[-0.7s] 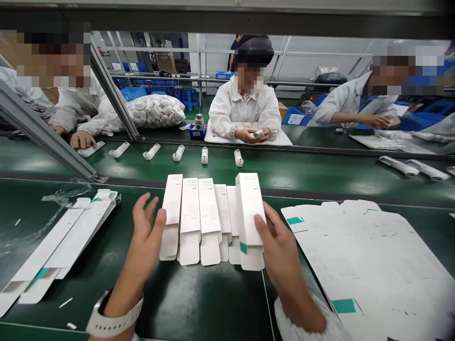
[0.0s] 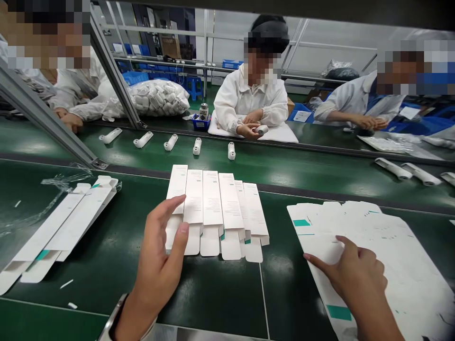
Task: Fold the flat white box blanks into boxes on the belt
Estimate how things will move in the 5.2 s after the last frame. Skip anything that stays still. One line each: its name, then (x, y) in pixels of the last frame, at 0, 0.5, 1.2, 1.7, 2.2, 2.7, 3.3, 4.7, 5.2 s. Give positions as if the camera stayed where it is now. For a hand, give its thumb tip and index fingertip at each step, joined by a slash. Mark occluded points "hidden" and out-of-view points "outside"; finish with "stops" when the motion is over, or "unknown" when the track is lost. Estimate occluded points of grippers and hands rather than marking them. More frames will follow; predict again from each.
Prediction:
white carton with teal flap: (363, 268) (314, 267) (283, 295) (287, 297) (276, 279) (254, 306) (238, 327) (239, 298) (255, 212)
left hand: (184, 223)/(181, 200) outside/(256, 237) outside/(242, 261) outside/(243, 249) (248, 298)/(238, 257) (250, 287)/(238, 242) (235, 279)/(214, 239) (238, 269)/(229, 248) (165, 203)/(155, 189)
right hand: (309, 244)/(341, 241) (294, 276)/(278, 252) outside/(246, 252) outside/(247, 266) (295, 243)/(293, 227) (270, 263)/(254, 263) (247, 270)/(239, 266) (244, 286)/(235, 237) (264, 202)/(262, 194)

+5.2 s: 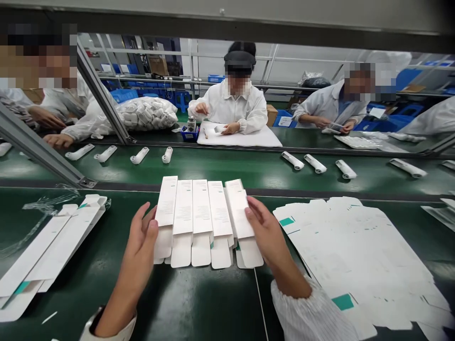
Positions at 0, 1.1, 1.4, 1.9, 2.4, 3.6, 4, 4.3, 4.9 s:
white carton with teal flap: (242, 216) (251, 216) stops
white carton with teal flap: (363, 265) (305, 267) (269, 287) (263, 287) (260, 309) outside outside outside (258, 333)
left hand: (153, 216)/(144, 203) (261, 318)/(234, 243) outside/(235, 258) (247, 310)/(240, 324) (254, 298)/(223, 239) (236, 309)/(224, 253) (244, 305)/(240, 258) (248, 303)/(245, 254) (236, 296)/(233, 268)
right hand: (250, 205)/(250, 198) (311, 257)/(306, 251) (260, 319)/(239, 244) (255, 254)/(247, 246) (259, 268)/(248, 251) (254, 269)/(244, 260) (262, 268)/(248, 258) (261, 263)/(249, 256) (242, 298)/(240, 253)

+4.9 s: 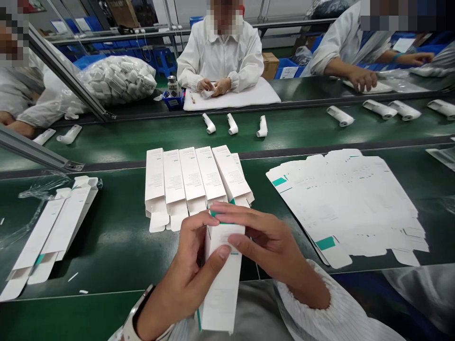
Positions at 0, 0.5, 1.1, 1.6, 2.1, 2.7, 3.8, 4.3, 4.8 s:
white carton with teal flap: (222, 275) (266, 174) (242, 171) (259, 171) stops
white carton with teal flap: (343, 206) (343, 206) (343, 206) (351, 196) (288, 233) (240, 252) (201, 275) (188, 291) (194, 281)
left hand: (220, 246)/(215, 224) (121, 182)/(121, 174) (157, 180)/(159, 172) (156, 192)/(160, 184) (242, 280)/(213, 205) (232, 281)/(223, 245) (214, 278)/(173, 233) (191, 272)/(194, 249) (202, 253)/(193, 223)
right hand: (224, 247)/(219, 209) (271, 161)/(277, 155) (252, 161)/(254, 153) (301, 193)/(317, 186) unknown

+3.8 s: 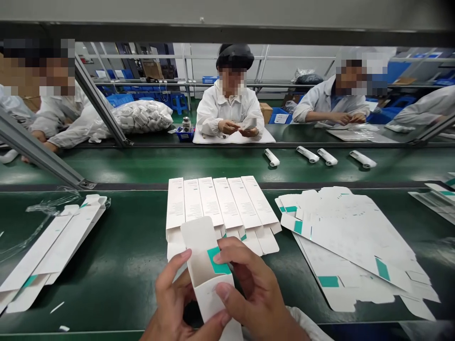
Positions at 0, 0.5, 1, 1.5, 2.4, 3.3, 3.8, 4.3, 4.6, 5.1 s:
white carton with teal flap: (215, 289) (202, 306) (204, 301) (208, 306) (174, 211) (174, 204) stops
white carton with teal flap: (348, 237) (348, 237) (348, 237) (348, 237) (348, 237) (299, 262) (251, 287) (263, 282) (264, 287) (260, 275)
left hand: (219, 307)/(184, 254) (196, 299)/(202, 272) (206, 280)/(200, 246) (210, 289)/(207, 254) (182, 228)/(157, 210) (205, 265)/(203, 228) (229, 278)/(232, 252) outside/(232, 253) outside/(239, 269) (252, 297)/(234, 247)
right hand: (212, 291)/(214, 265) (222, 256)/(231, 242) (211, 281)/(212, 257) (222, 264)/(214, 252) (255, 223)/(249, 208) unknown

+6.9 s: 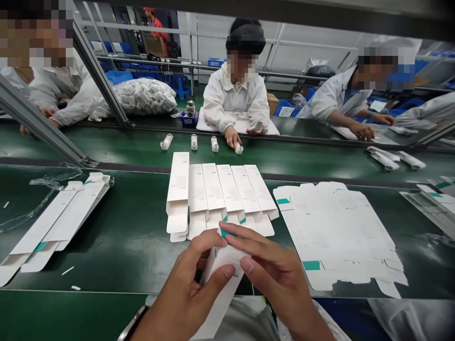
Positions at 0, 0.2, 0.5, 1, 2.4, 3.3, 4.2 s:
white carton with teal flap: (219, 282) (211, 259) (199, 245) (225, 193) (203, 190) stops
white carton with teal flap: (338, 237) (338, 237) (338, 237) (338, 237) (273, 240) (252, 244) (235, 286)
left hand: (226, 263)/(224, 243) (211, 240)/(199, 222) (205, 231)/(196, 208) (142, 187)/(129, 164) (286, 324)/(254, 229) (256, 281)/(247, 278) (243, 283)/(223, 234)
right hand: (236, 263)/(227, 238) (213, 280)/(229, 208) (217, 230)/(218, 198) (221, 211)/(237, 183) unknown

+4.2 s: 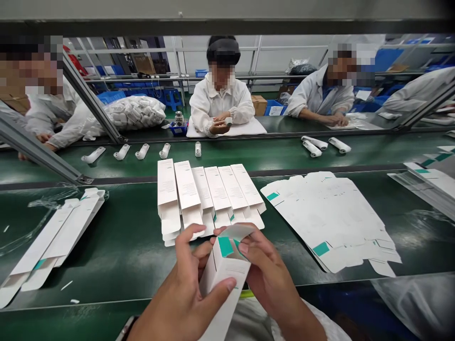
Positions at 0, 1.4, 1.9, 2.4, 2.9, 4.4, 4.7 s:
white carton with teal flap: (224, 279) (206, 227) (204, 184) stops
white carton with teal flap: (329, 221) (329, 221) (329, 221) (319, 217) (250, 223) (233, 277) (207, 272)
left hand: (227, 273)/(209, 231) (156, 228)/(129, 209) (155, 197)/(151, 190) (149, 198)/(136, 189) (243, 279)/(215, 214) (237, 281)/(238, 253) (215, 270)/(203, 237)
right hand: (238, 242)/(226, 230) (213, 241)/(224, 205) (243, 176)/(247, 174) (307, 210)/(324, 206) (239, 228)/(236, 225) (240, 235)/(244, 239) (219, 239)/(209, 233)

